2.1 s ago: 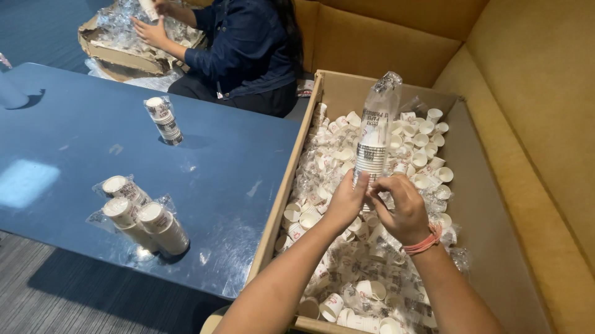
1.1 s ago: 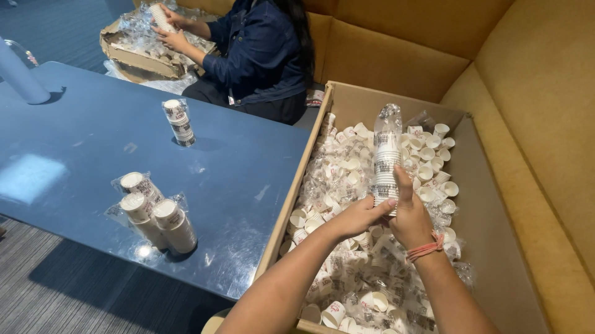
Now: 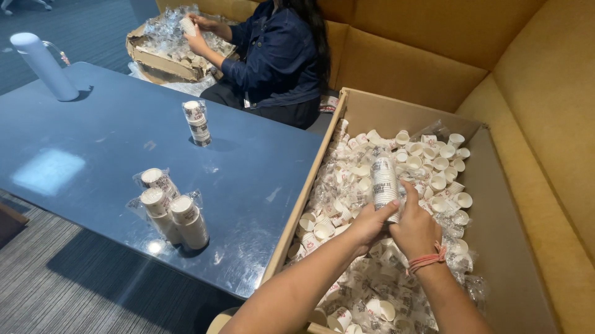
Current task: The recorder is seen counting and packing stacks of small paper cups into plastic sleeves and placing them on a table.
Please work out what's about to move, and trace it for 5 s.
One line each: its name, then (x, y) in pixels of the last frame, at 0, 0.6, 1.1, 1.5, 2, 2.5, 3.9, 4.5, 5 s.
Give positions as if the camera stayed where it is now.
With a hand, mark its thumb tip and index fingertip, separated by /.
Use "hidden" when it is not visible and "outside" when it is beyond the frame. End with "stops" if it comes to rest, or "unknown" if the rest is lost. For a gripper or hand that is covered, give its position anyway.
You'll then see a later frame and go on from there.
plastic-sleeved stack of paper cups: (384, 184) (379, 185) (369, 190) (356, 191) (358, 184) (374, 200) (373, 208) (381, 213) (421, 208)
left hand: (396, 201)/(397, 207) (393, 203)/(397, 213) (375, 189)/(388, 204) (379, 195)/(383, 200) (384, 190)/(387, 197) (392, 193)/(404, 220) (390, 225)/(382, 203) (399, 224)/(386, 190) (385, 199)/(386, 213)
right hand: (396, 220)/(405, 180) (397, 217)/(397, 185) (394, 205)/(400, 185) (384, 214)/(391, 205) (381, 210)/(390, 203) (403, 196)/(406, 199) (436, 197)/(438, 192) (399, 206)/(396, 202) (404, 212)/(394, 206)

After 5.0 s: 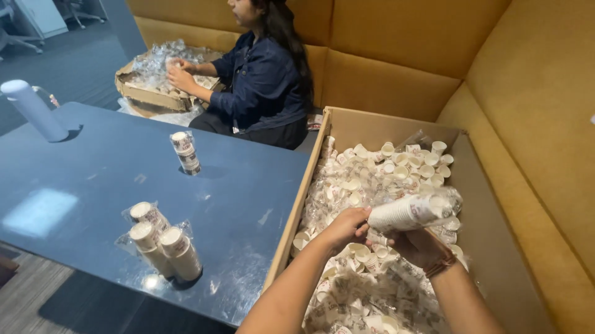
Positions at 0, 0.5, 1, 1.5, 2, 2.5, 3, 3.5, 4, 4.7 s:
plastic-sleeved stack of paper cups: (407, 213) (391, 198) (357, 199) (231, 205) (220, 221) (211, 220) (211, 229) (194, 226) (194, 226) (198, 220)
plastic-sleeved stack of paper cups: (181, 254) (181, 254) (181, 254) (181, 254) (181, 254) (181, 254) (181, 254) (181, 254) (181, 254) (169, 236)
plastic-sleeved stack of paper cups: (151, 249) (151, 249) (151, 249) (151, 249) (151, 249) (151, 249) (151, 249) (151, 249) (151, 249) (152, 219)
plastic-sleeved stack of paper cups: (153, 220) (153, 220) (153, 220) (153, 220) (153, 220) (153, 220) (153, 220) (153, 220) (153, 220) (160, 199)
left hand: (372, 208)/(375, 221) (364, 210)/(364, 215) (373, 210)/(367, 200) (247, 210)/(219, 195) (232, 243)/(208, 231) (225, 259)/(198, 241) (243, 258)/(238, 238) (233, 260)/(216, 244) (201, 261)/(113, 262) (203, 251)/(133, 218)
right hand: (392, 219)/(383, 214) (374, 219)/(370, 222) (369, 232)/(374, 198) (365, 229)/(368, 202) (358, 245)/(355, 221) (357, 247)/(352, 224) (362, 253)/(357, 232) (364, 254)/(359, 232) (365, 254)/(360, 233) (370, 259)/(364, 238)

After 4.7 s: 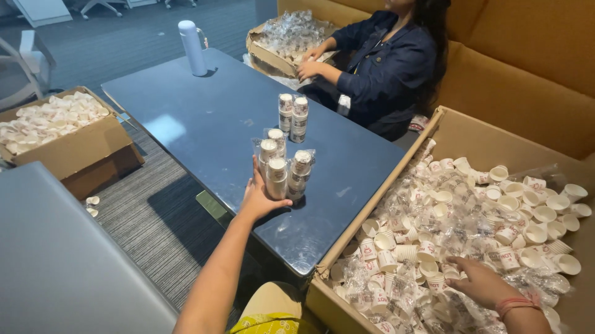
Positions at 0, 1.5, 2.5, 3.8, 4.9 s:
plastic-sleeved stack of paper cups: (298, 176) (305, 153) (312, 141) (307, 166) (292, 170)
plastic-sleeved stack of paper cups: (277, 146) (290, 140) stops
left hand: (293, 204)/(249, 155) (307, 211)/(307, 186) (318, 171)/(320, 156) (326, 204)/(315, 184) (328, 211)/(308, 185)
right hand: (450, 282)/(449, 258) (449, 251)/(443, 232) (448, 283)/(447, 262) (441, 281)/(440, 260) (441, 283)/(442, 260)

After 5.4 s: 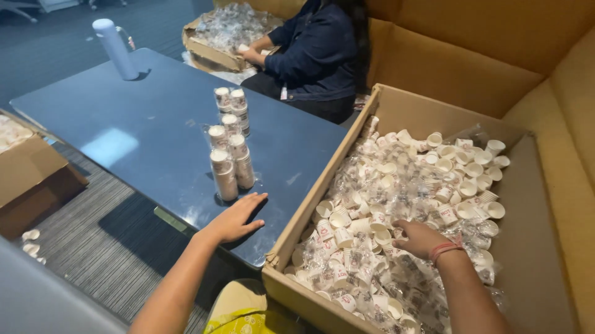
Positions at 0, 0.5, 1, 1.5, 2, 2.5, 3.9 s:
left hand: (262, 222)/(264, 195) (295, 213)/(300, 204) (381, 196)/(382, 192) (368, 202)/(371, 199) (402, 209)/(395, 189) (402, 222)/(404, 183) (412, 205)/(408, 194)
right hand: (392, 245)/(393, 225) (394, 251)/(393, 231) (353, 257)/(355, 244) (389, 233)/(387, 229) (412, 198)/(410, 186) (432, 197)/(434, 177) (439, 198)/(439, 192)

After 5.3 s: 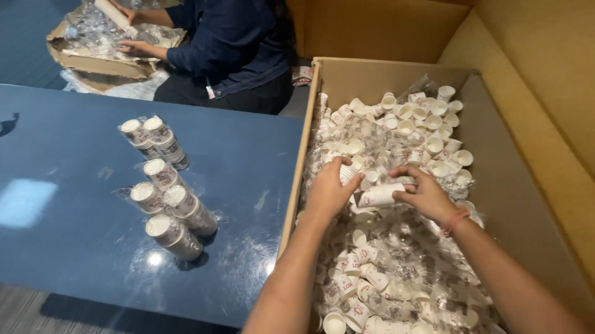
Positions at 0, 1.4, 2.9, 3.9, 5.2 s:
short stack of white paper cups: (348, 176) (360, 191) (368, 204) (373, 202) (372, 200)
few nested white paper cups: hidden hidden (418, 193) (410, 186) (404, 187)
left hand: (363, 176)/(348, 164) (369, 202)/(365, 179) (383, 221)/(376, 173) (383, 223)/(383, 175) (380, 213)/(377, 185)
right hand: (392, 197)/(388, 179) (432, 195)/(430, 178) (435, 191)/(437, 174) (425, 194)/(431, 179) (405, 200)/(415, 182)

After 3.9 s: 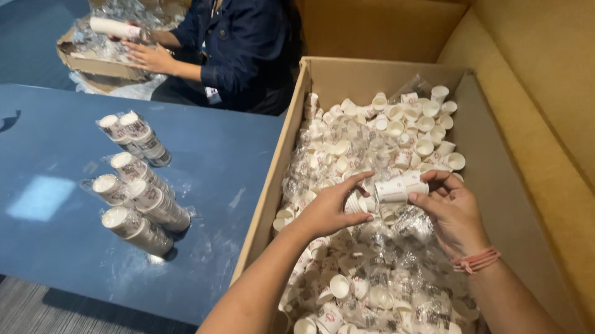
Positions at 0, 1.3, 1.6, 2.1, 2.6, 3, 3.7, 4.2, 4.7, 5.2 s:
short stack of white paper cups: (361, 203) (360, 201) (361, 202) (368, 202) (364, 198) (359, 186) (365, 194) (367, 194) (350, 179) (353, 185)
few nested white paper cups: (402, 188) (395, 189) (386, 193) (378, 194) hidden hidden hidden hidden hidden hidden
white paper cup with red print: hidden hidden hidden hidden hidden hidden hidden hidden (364, 255) (382, 206)
left hand: (370, 225)/(372, 176) (367, 214)/(366, 186) (370, 217)/(373, 184) (374, 219)/(374, 186) (375, 214)/(369, 177) (380, 201)/(368, 174) (372, 208)/(363, 177) (385, 206)/(369, 167) (369, 181)/(343, 155) (369, 187)/(352, 168)
right hand: (417, 197)/(423, 181) (396, 202)/(406, 184) (397, 203)/(398, 188) (394, 204)/(393, 191) (396, 197)/(400, 183) (385, 209)/(378, 192) (394, 206)/(394, 204) (388, 205)/(381, 193) (374, 255)/(369, 253) (387, 225)/(381, 221)

